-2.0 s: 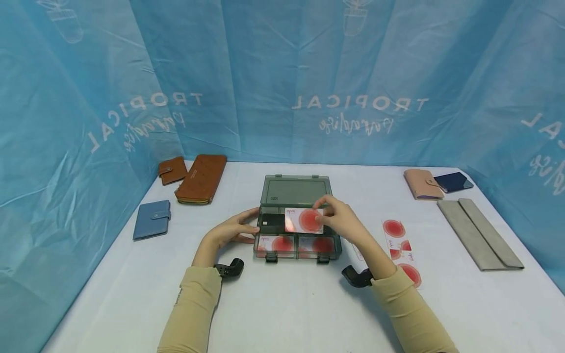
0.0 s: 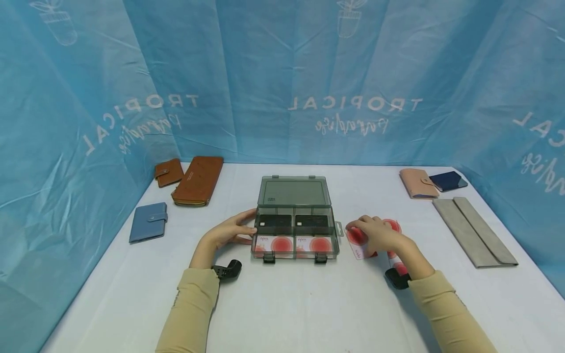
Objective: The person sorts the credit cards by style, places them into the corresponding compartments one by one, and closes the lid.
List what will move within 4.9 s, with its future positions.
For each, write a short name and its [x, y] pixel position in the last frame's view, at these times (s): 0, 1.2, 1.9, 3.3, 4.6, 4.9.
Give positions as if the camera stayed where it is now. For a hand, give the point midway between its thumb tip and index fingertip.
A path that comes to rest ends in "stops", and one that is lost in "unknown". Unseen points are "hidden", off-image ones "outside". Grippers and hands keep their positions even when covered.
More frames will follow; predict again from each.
red and white credit card: [360, 242] [348, 210] [313, 242] stops
red and white credit card: [393, 227] [393, 227] [393, 227] [393, 234] [362, 216] [355, 202]
right hand: [349, 239] [349, 198] [313, 233] [382, 233] [360, 197] [356, 191]

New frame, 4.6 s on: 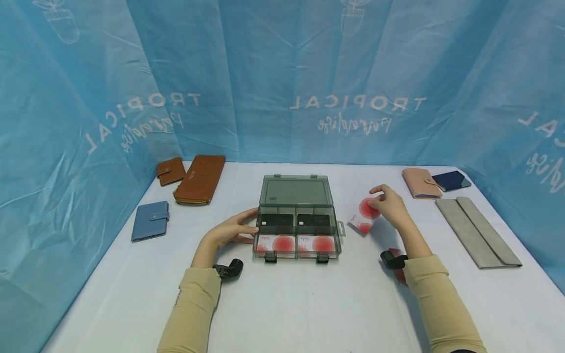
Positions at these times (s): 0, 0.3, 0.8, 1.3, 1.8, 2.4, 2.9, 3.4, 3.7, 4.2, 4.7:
red and white credit card: [365, 216] [357, 202] [307, 218] [279, 243] stops
red and white credit card: [399, 269] [399, 269] [399, 269] [399, 269] [399, 269] [399, 269] [403, 268] [367, 237] [360, 228] [358, 208] [333, 210]
right hand: [362, 197] [358, 190] [310, 208] [283, 234] [283, 238] [345, 233] [393, 262] [362, 235] [356, 225] [354, 198] [329, 199]

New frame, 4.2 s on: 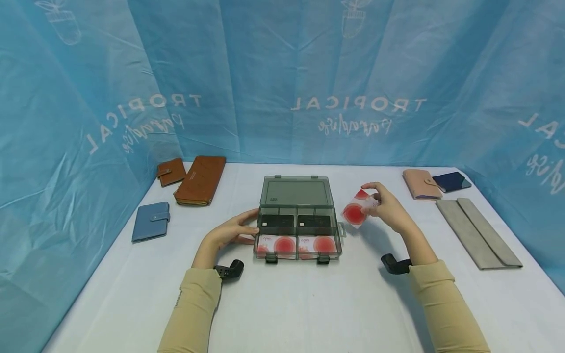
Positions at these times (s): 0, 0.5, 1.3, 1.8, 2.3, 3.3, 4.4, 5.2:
red and white credit card: [358, 209] [334, 211] [314, 238] [310, 244] stops
translucent green compartment box with lid: [298, 220] [298, 220] [298, 220] [298, 220] [298, 220] [297, 217] [297, 219] [298, 231]
right hand: [355, 198] [330, 200] [301, 225] [301, 236] [307, 224] [324, 182] [328, 179] [316, 257]

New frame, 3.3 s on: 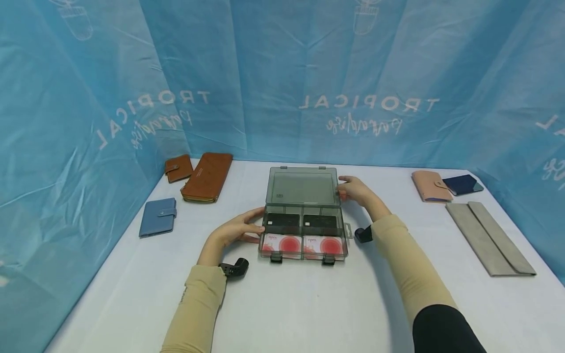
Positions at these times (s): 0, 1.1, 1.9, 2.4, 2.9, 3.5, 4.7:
translucent green compartment box with lid: [303, 217] [304, 219] [304, 231] stops
left hand: [260, 217] [259, 176] [275, 251] [276, 254] [276, 255] [281, 250] [276, 245]
right hand: [331, 182] [335, 179] [323, 257] [321, 266] [321, 256] [326, 252] [327, 253]

